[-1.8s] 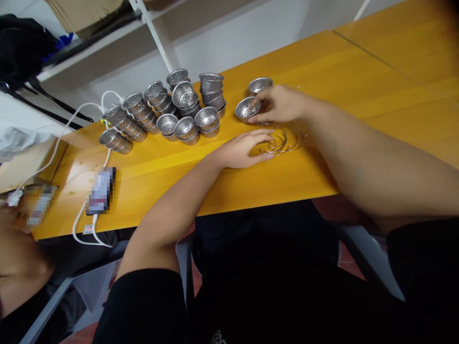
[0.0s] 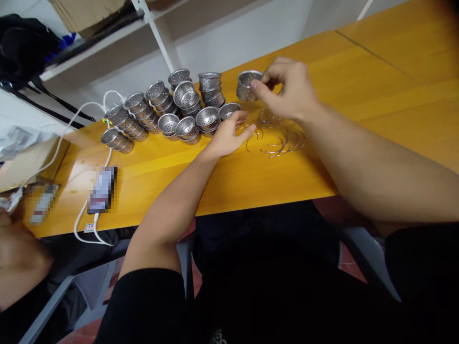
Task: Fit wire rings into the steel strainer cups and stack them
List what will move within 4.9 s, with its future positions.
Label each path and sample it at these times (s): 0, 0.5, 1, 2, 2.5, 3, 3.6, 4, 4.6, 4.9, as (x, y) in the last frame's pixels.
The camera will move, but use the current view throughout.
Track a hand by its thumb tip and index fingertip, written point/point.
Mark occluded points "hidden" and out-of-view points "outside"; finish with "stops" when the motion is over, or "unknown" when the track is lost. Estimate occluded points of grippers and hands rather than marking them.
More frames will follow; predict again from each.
steel strainer cup: (249, 86) (243, 115) (242, 115) (240, 114) (240, 113) (237, 109) (238, 110) (237, 110) (244, 115) (244, 115)
left hand: (253, 127)/(252, 116) (259, 118)/(249, 93) (257, 119)/(247, 96) (256, 121)/(243, 99) (252, 125)/(240, 98) (247, 121)/(230, 88) (247, 120)/(234, 91) (250, 117)/(237, 88) (254, 129)/(241, 101) (253, 128)/(241, 102)
right hand: (245, 87)/(248, 96) (261, 89)/(258, 89) (273, 113)/(267, 113) (263, 118)/(263, 124) (265, 125)/(257, 124) (270, 117)/(266, 122) (275, 94)/(269, 96) (257, 83)/(257, 85) (238, 107)/(239, 105) (239, 106)/(237, 104)

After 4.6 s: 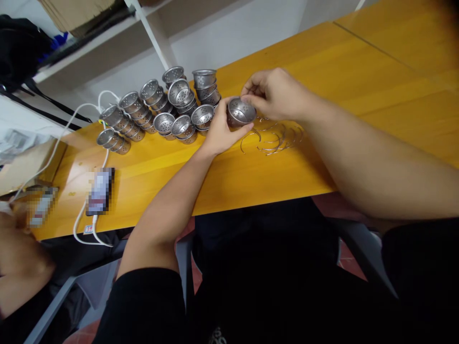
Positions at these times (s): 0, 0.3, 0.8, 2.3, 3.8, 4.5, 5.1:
steel strainer cup: (241, 113) (240, 113) (235, 111) (232, 108) (225, 105) (224, 102) (221, 106)
left hand: (251, 126)/(238, 98) (250, 126)/(237, 99) (248, 120)/(240, 94) (246, 115)/(231, 93) (256, 136)/(246, 141) (253, 120)/(244, 130) (259, 133)/(249, 141)
right hand: (234, 105)/(236, 103) (234, 103)/(234, 101) (227, 104)/(241, 105) (234, 101)/(243, 103) (224, 118)/(229, 108) (231, 121)/(232, 98) (204, 71)/(193, 63)

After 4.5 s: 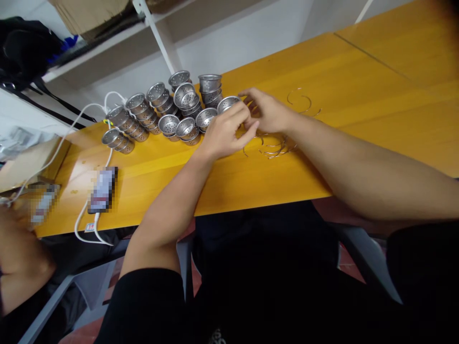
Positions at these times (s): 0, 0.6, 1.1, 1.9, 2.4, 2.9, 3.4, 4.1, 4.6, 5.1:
stack of steel strainer cups: (180, 80) (180, 80) (179, 82) (195, 78) (203, 73) (221, 63) (277, 72) (283, 70) stops
steel strainer cup: hidden hidden hidden hidden hidden hidden hidden (286, 48) (249, 120) (259, 127)
steel strainer cup: hidden hidden hidden hidden hidden hidden (285, 43) (285, 37) (245, 105) (268, 88)
left hand: (256, 124)/(247, 133) (262, 136)/(252, 144) (259, 138)/(253, 146) (260, 138)/(254, 145) (257, 138)/(251, 145) (259, 137)/(253, 146) (259, 138)/(253, 146) (259, 138)/(255, 144) (255, 125)/(252, 90) (268, 138)/(259, 100)
right hand: (234, 124)/(235, 101) (209, 74)/(199, 67) (192, 83)/(187, 81) (199, 79)/(203, 75) (207, 75)/(213, 74) (228, 65)/(234, 63) (273, 65)/(294, 32) (272, 65)/(301, 13) (236, 108)/(250, 106) (250, 99)/(262, 73)

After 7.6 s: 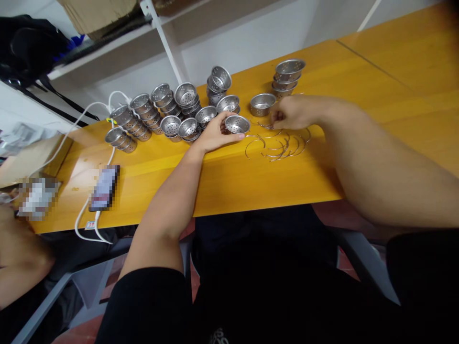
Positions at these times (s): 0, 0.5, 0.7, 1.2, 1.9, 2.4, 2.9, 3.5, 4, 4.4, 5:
steel strainer cup: (236, 125) (233, 125) (240, 128) (241, 118) (240, 115) (237, 113) (235, 114) (232, 115) (235, 113) stops
left hand: (244, 139)/(238, 118) (241, 140)/(235, 118) (247, 143)/(242, 119) (250, 127)/(244, 110) (246, 123)/(242, 108) (247, 127)/(237, 101) (248, 126)/(238, 100) (252, 126)/(237, 102) (251, 124)/(236, 95) (249, 125)/(233, 96) (251, 126)/(237, 97)
right hand: (271, 127)/(273, 128) (269, 120)/(268, 119) (264, 118)/(264, 115) (242, 119)/(240, 110) (235, 119)/(241, 109) (246, 95)/(250, 101) (235, 105)/(246, 106) (240, 93)/(253, 93) (241, 93)/(252, 96) (235, 104)/(250, 102) (233, 100)/(251, 99)

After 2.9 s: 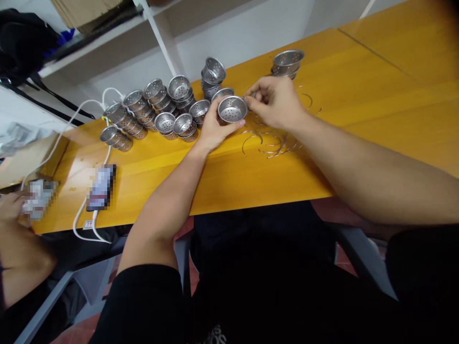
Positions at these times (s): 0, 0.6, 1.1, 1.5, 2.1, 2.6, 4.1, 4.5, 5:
steel strainer cup: (232, 110) (229, 110) (231, 109) (232, 109) (235, 107) (232, 109) (240, 117) (233, 114) (233, 114)
left hand: (245, 122)/(234, 95) (249, 122)/(234, 97) (248, 120)/(232, 90) (246, 121)/(229, 90) (247, 122)/(233, 92) (241, 124)/(233, 96) (250, 132)/(240, 101) (244, 123)/(238, 102) (246, 128)/(237, 100)
right hand: (231, 100)/(243, 101) (235, 87)/(250, 88) (236, 88)/(248, 90) (230, 99)/(247, 97) (228, 95)/(247, 93) (230, 107)/(244, 102) (227, 107)/(239, 104) (230, 115)/(241, 112) (227, 117)/(245, 107)

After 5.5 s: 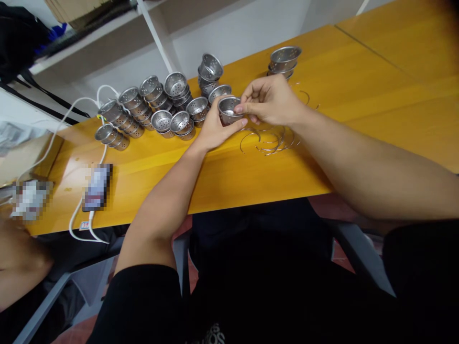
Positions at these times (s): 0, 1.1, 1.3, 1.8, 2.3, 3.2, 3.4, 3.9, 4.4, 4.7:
steel strainer cup: (230, 110) (239, 89) (239, 109) (220, 119) (221, 125) (221, 125) (221, 125) (221, 125) hidden hidden
steel strainer cup: hidden hidden (255, 92) (255, 92) (256, 96) (220, 97) (218, 96) (218, 99) (220, 102) (220, 102)
left hand: (243, 126)/(234, 98) (237, 108)/(223, 74) (247, 115)/(239, 124) (260, 142)/(245, 148) (256, 141)/(243, 146) (230, 108)/(207, 72) (227, 106)/(203, 74) (228, 108)/(207, 78) (234, 108)/(217, 86) (234, 109)/(219, 85)
right hand: (227, 115)/(242, 107) (235, 102)/(243, 100) (235, 123)/(241, 120) (236, 123)/(234, 120) (262, 92)/(256, 87) (241, 111)/(233, 98) (245, 133)/(242, 127) (246, 127)/(244, 127) (246, 86)/(242, 87) (230, 89)/(231, 93)

